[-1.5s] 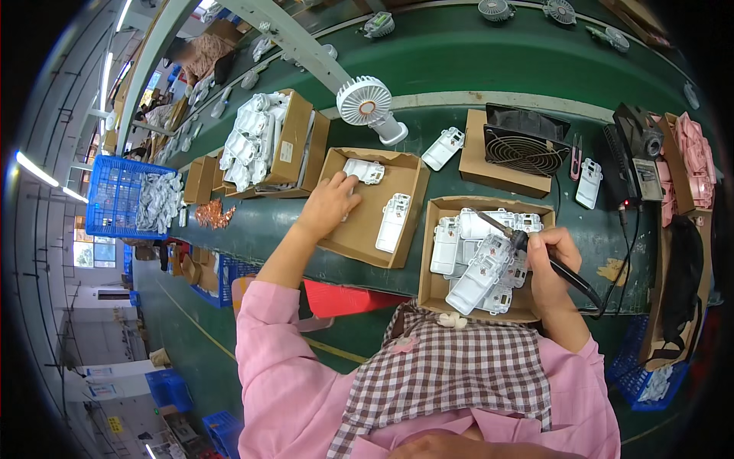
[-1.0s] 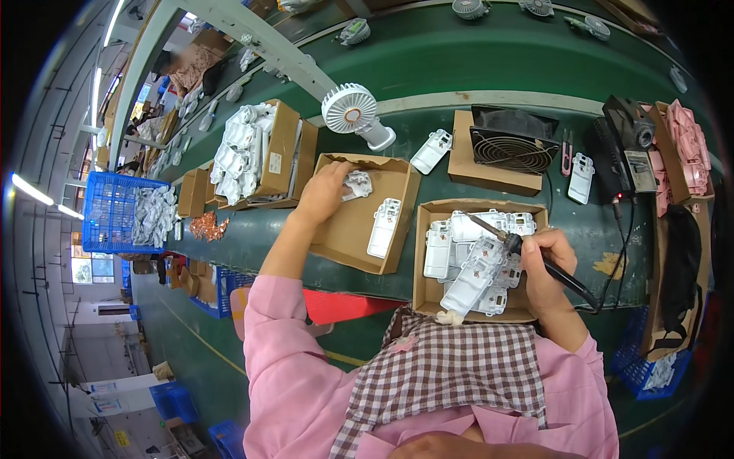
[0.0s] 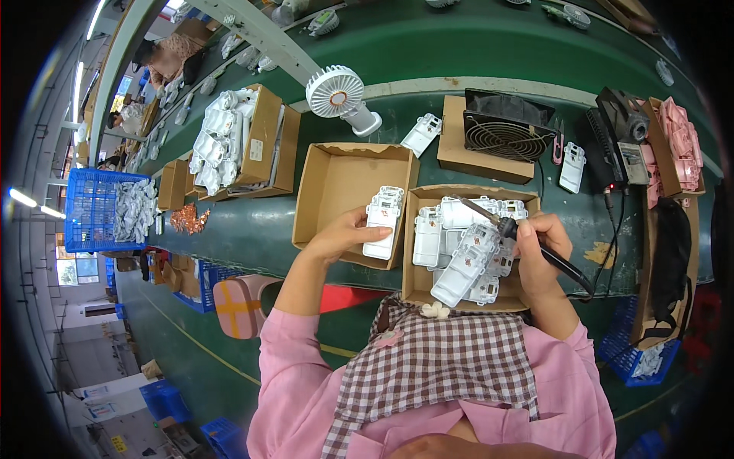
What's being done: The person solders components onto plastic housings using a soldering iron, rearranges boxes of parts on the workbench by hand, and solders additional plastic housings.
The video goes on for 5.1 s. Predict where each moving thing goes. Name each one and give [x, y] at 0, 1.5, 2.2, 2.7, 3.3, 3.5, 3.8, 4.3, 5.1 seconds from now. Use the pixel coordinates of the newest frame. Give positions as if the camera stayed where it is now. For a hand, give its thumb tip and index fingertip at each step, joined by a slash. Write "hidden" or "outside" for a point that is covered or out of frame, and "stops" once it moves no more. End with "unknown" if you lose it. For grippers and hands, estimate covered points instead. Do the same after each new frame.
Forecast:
black soldering iron: [524, 239] [545, 240] [516, 239] [515, 237] [516, 238] [516, 238] [515, 238] [526, 240] [518, 247]
stack of white plastic housings: [382, 223] [444, 205] [432, 190] [434, 190] [435, 190] [437, 190] [437, 190] [438, 190] [424, 186]
left hand: [388, 231]/[387, 214] [460, 224]/[444, 185] [452, 207]/[429, 174] unknown
right hand: [519, 225]/[524, 232] [550, 245]/[553, 231] [511, 232]/[518, 234] [510, 231]/[517, 233] [513, 231]/[518, 233] [512, 230]/[517, 232] [511, 230]/[517, 232] [529, 234]/[530, 235] [515, 239]/[522, 240]

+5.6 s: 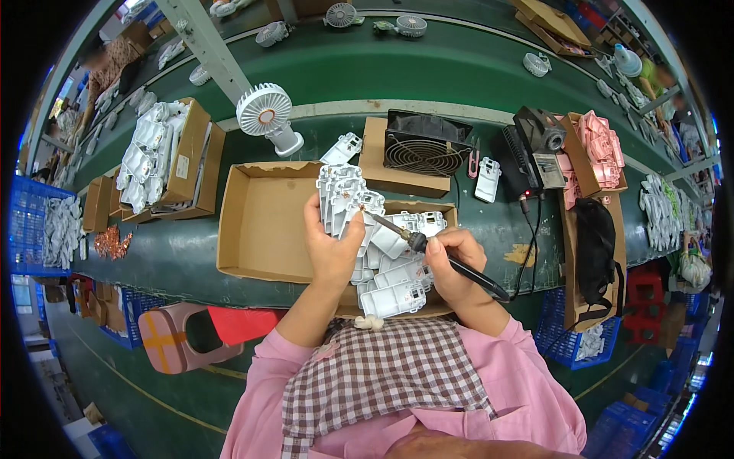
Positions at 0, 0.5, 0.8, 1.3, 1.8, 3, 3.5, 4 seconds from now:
left hand: [359, 215]/[332, 192] [360, 216]/[334, 194] [362, 217]/[336, 194] [364, 218]/[337, 193] [357, 219]/[347, 193] [360, 215]/[344, 196] [362, 219]/[347, 200] [364, 219]/[349, 200]
right hand: [427, 243]/[435, 246] [432, 243]/[439, 246] [433, 242]/[438, 244] [430, 241]/[436, 242] [451, 247]/[454, 248] [425, 243]/[434, 246] stops

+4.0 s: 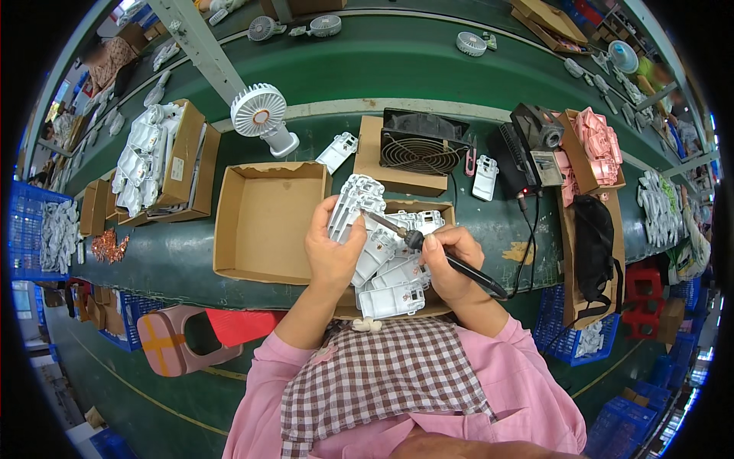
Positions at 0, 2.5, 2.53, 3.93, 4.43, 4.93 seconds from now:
black soldering iron: [430, 249] [443, 247] [446, 248] [429, 250] [433, 247] [437, 250]
left hand: [360, 219]/[345, 200] [360, 220]/[344, 203] [358, 220]/[340, 201] [356, 219]/[356, 212] stops
right hand: [425, 242]/[433, 245] [443, 240]/[446, 243] [447, 241]/[450, 244] [426, 241]/[432, 245] [432, 237]/[437, 241] [436, 239]/[440, 244]

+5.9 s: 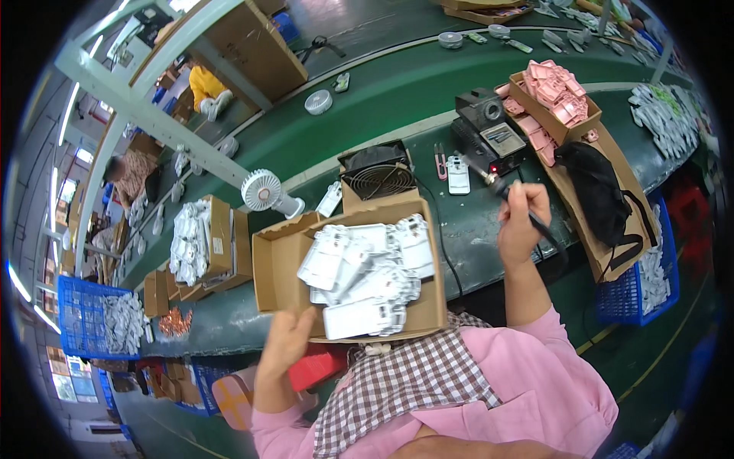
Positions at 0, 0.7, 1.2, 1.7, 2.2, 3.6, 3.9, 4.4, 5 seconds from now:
black soldering iron: [513, 200] [512, 126] [489, 114] stops
cardboard box of white housings: [369, 273] [334, 94] [342, 104] [257, 170] stops
left hand: [310, 311]/[307, 320] [303, 115]/[310, 120] [322, 126]/[321, 131] [390, 209]/[404, 189] outside/[378, 448] outside outside outside [370, 368]/[375, 365]
right hand: [516, 185]/[516, 196] [504, 117]/[511, 127] [494, 135]/[493, 130] [380, 123]/[378, 120] [332, 218]/[327, 210] [383, 319]/[377, 293] [384, 318]/[378, 292] unknown

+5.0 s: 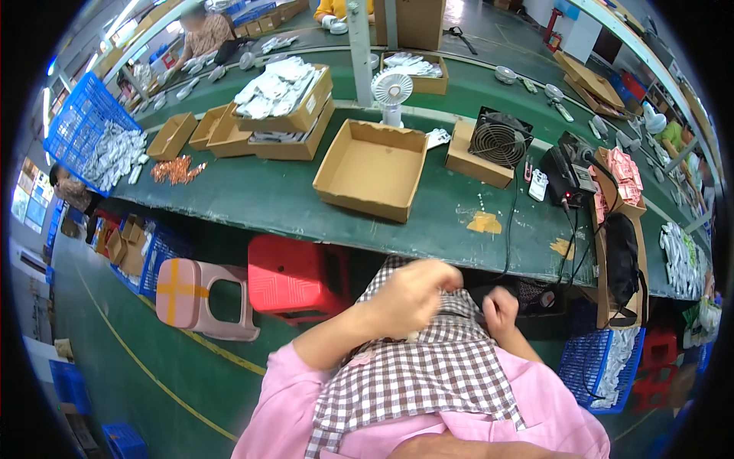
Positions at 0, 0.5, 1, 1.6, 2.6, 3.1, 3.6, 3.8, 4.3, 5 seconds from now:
shallow open cardboard box: [372, 169] [372, 169] [372, 169] [372, 169] [372, 169] [370, 168] [390, 201] [430, 217] [454, 226] [453, 223]
left hand: [436, 288]/[451, 283] [358, 243]/[361, 241] [363, 239]/[365, 238] [364, 238]/[368, 236] [317, 273]/[321, 271] [354, 278]/[360, 276] [351, 277]/[357, 277] [321, 280]/[323, 290] [223, 108]/[241, 132] [231, 115]/[248, 116]
right hand: [487, 299]/[491, 305] [482, 302]/[480, 307] [482, 279]/[480, 286] [506, 314]/[504, 320] [473, 294]/[469, 283] [410, 226]/[410, 188] [423, 258]/[439, 244] [459, 275]/[475, 263] [491, 267]/[504, 247] [496, 266]/[503, 240]

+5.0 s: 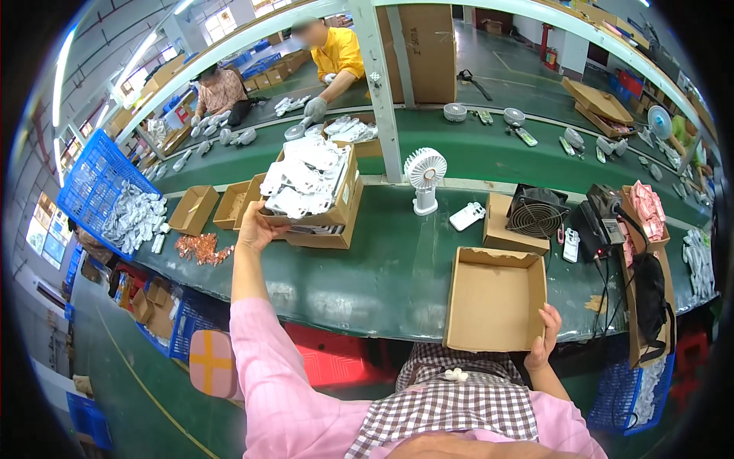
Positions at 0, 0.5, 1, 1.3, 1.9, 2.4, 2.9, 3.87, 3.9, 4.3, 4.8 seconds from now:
cardboard box heaped with white housings: [310, 181] [303, 195] [375, 292] [390, 287] [405, 267] stops
small bunch of white plastic housings: hidden hidden hidden hidden [402, 266] [405, 269] [398, 266] [382, 253] [384, 252] [376, 255] [346, 249]
left hand: [262, 201]/[278, 199] [243, 225]/[262, 216] [305, 336]/[322, 315] [336, 337]/[344, 318] [384, 318]/[370, 334] [400, 276]/[403, 255] [393, 270]/[389, 256] [383, 267]/[375, 250] [385, 269]/[378, 251] [379, 265]/[366, 246] [352, 253]/[345, 241]
right hand: [538, 339]/[542, 312] [538, 337]/[541, 314] [535, 337]/[540, 332] [544, 343]/[552, 333] [546, 335]/[553, 315] [545, 334]/[552, 317] [545, 336]/[550, 320] [561, 363]/[562, 358] [562, 369]/[561, 367] [558, 383]/[557, 383] [551, 393]/[551, 394]

